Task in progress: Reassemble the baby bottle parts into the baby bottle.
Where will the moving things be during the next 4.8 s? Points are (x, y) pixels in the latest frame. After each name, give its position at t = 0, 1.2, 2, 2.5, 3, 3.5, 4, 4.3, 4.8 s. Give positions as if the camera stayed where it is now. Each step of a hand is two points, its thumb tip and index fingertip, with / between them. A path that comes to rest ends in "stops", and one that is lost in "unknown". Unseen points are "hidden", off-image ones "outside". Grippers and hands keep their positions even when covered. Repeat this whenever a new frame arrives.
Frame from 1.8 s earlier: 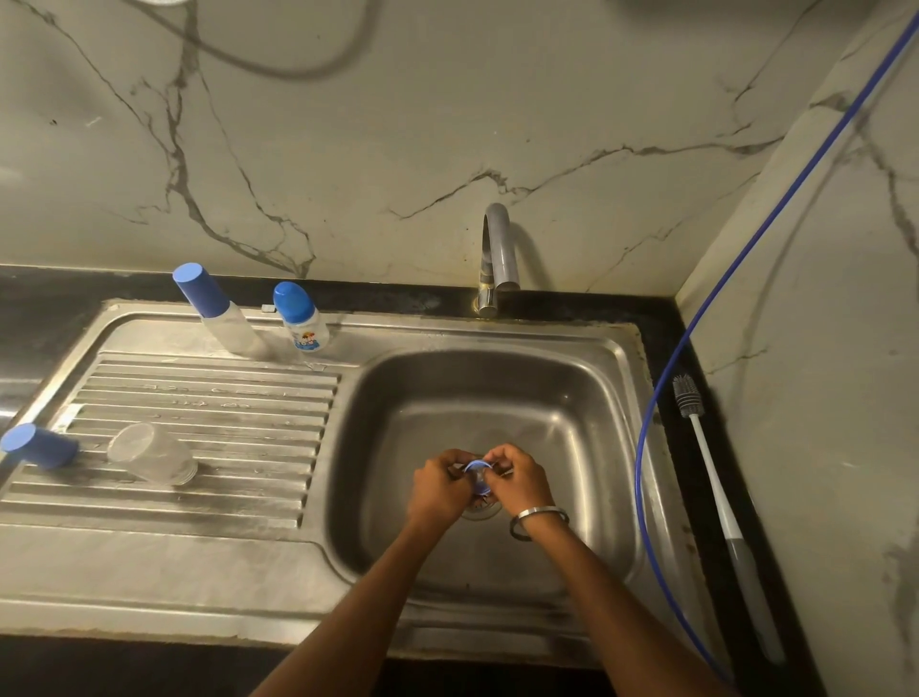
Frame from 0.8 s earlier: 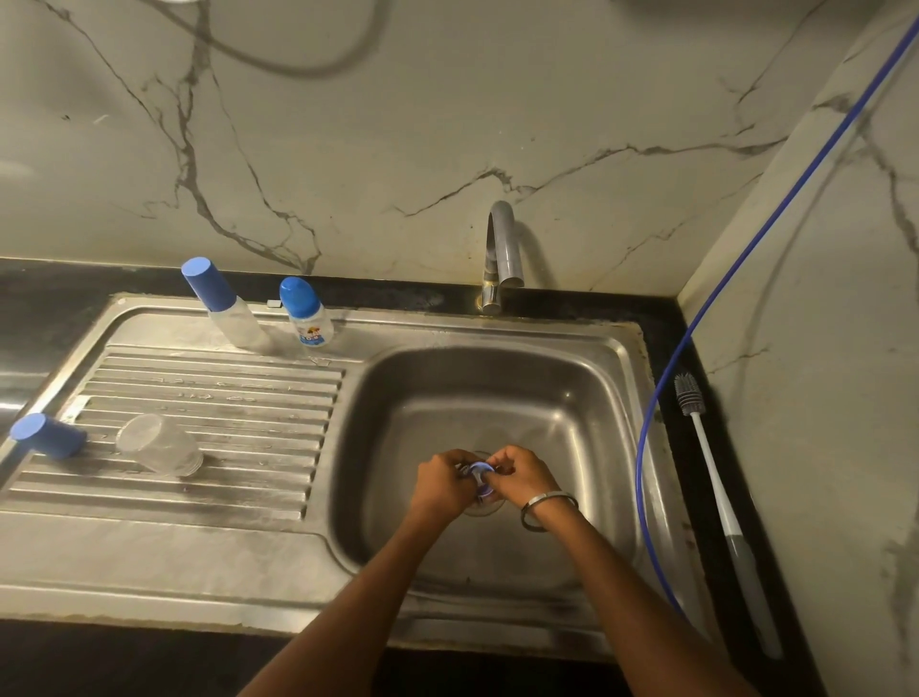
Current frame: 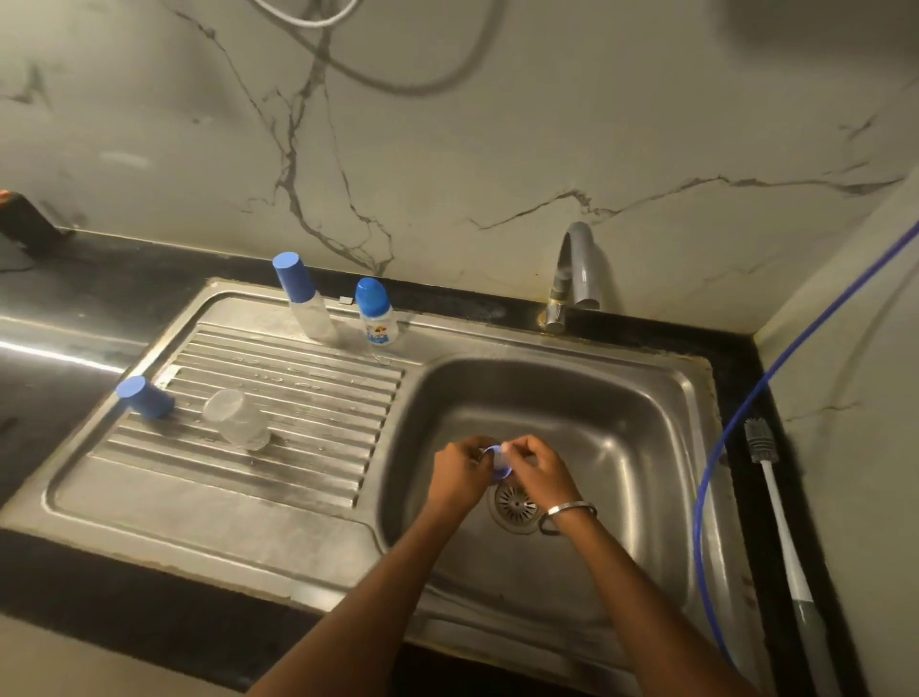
blue screw ring with clear nipple: (497, 461) (306, 435) (555, 407) (588, 457) (578, 465) (574, 460) (554, 455) (548, 456) (539, 467)
clear baby bottle body: (237, 420) (237, 420) (473, 399) (501, 456) (492, 471) (499, 457) (495, 462) stops
left hand: (499, 459)/(507, 454) (270, 415)/(223, 370) (485, 396)/(470, 373) (514, 461)/(504, 436) (509, 475)/(496, 456) (507, 476)/(500, 455) (496, 450)/(485, 445) (497, 447)/(489, 451) (494, 445)/(492, 460)
right hand: (502, 446)/(504, 454) (291, 420)/(311, 403) (556, 393)/(573, 385) (584, 440)/(606, 431) (570, 457)/(591, 445) (565, 452)/(586, 441) (544, 452)/(558, 450) (538, 469)/(548, 444) (531, 490)/(533, 453)

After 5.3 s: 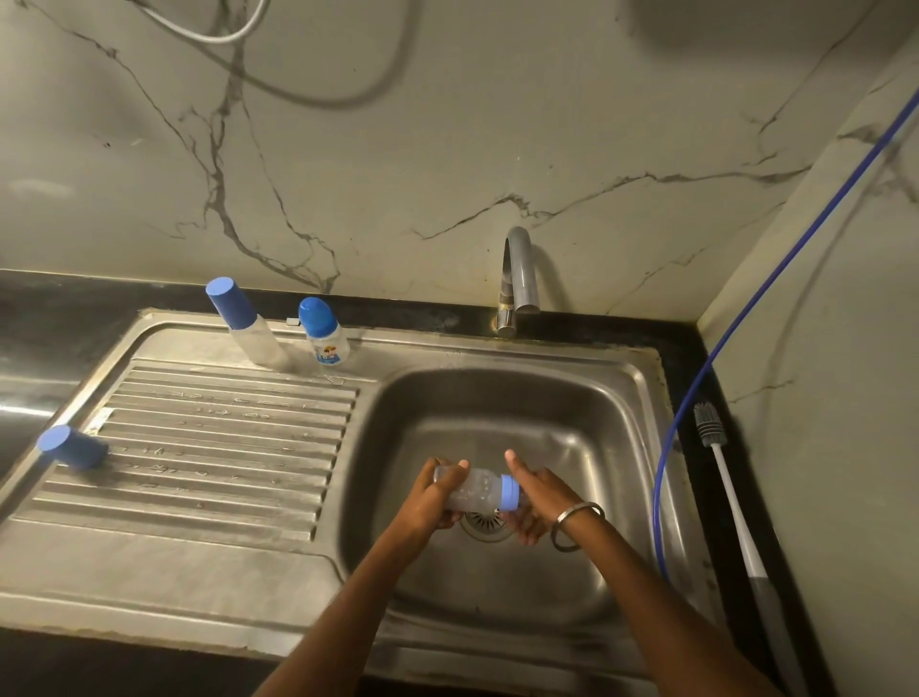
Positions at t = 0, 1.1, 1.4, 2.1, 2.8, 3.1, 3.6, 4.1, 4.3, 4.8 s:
blue screw ring with clear nipple: (510, 493) (498, 485) (498, 489) (489, 496) (475, 461) (439, 429) (292, 399) (183, 351) (168, 337) (189, 349)
clear baby bottle body: (470, 490) (461, 484) (461, 487) (451, 495) (436, 473) (401, 452) (270, 435) (178, 385) (164, 367) (179, 377)
blue bottle cap: (72, 447) (72, 447) (72, 447) (72, 447) (72, 447) (72, 447) (72, 447) (72, 447) (64, 446) (123, 418)
left hand: (467, 464)/(462, 478) (453, 459)/(449, 476) (458, 466)/(451, 478) (445, 469)/(442, 485) (425, 450)/(423, 468) (396, 440)/(394, 437) (275, 442)/(262, 423) (76, 446)/(16, 445) (83, 439)/(6, 424) (139, 406)/(110, 398)
right hand: (502, 451)/(503, 513) (488, 474)/(495, 492) (486, 465)/(489, 502) (473, 479)/(477, 507) (464, 472)/(463, 465) (423, 450)/(424, 431) (274, 424)/(286, 394) (166, 376)/(187, 349) (150, 357)/(173, 333) (174, 374)/(189, 343)

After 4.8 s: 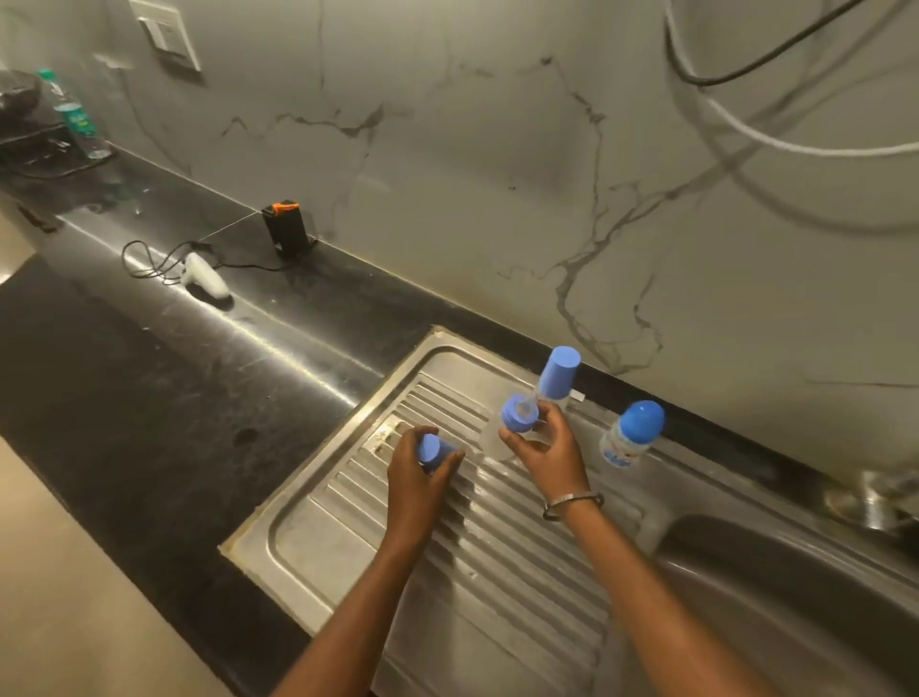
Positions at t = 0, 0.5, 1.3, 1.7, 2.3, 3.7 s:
blue screw ring with clear nipple: (520, 412) (903, 641) outside outside outside hidden
clear baby bottle body: (501, 437) (859, 671) outside outside outside (512, 444)
blue bottle cap: (434, 451) (741, 607) (731, 691) (775, 652) (783, 671) (513, 407)
left hand: (461, 453)/(441, 434) (783, 644)/(764, 601) outside/(765, 685) (819, 673)/(780, 644) (825, 686)/(793, 654) (520, 445)/(507, 416)
right hand: (501, 434)/(518, 404) (859, 656)/(894, 632) outside outside outside (508, 449)/(515, 418)

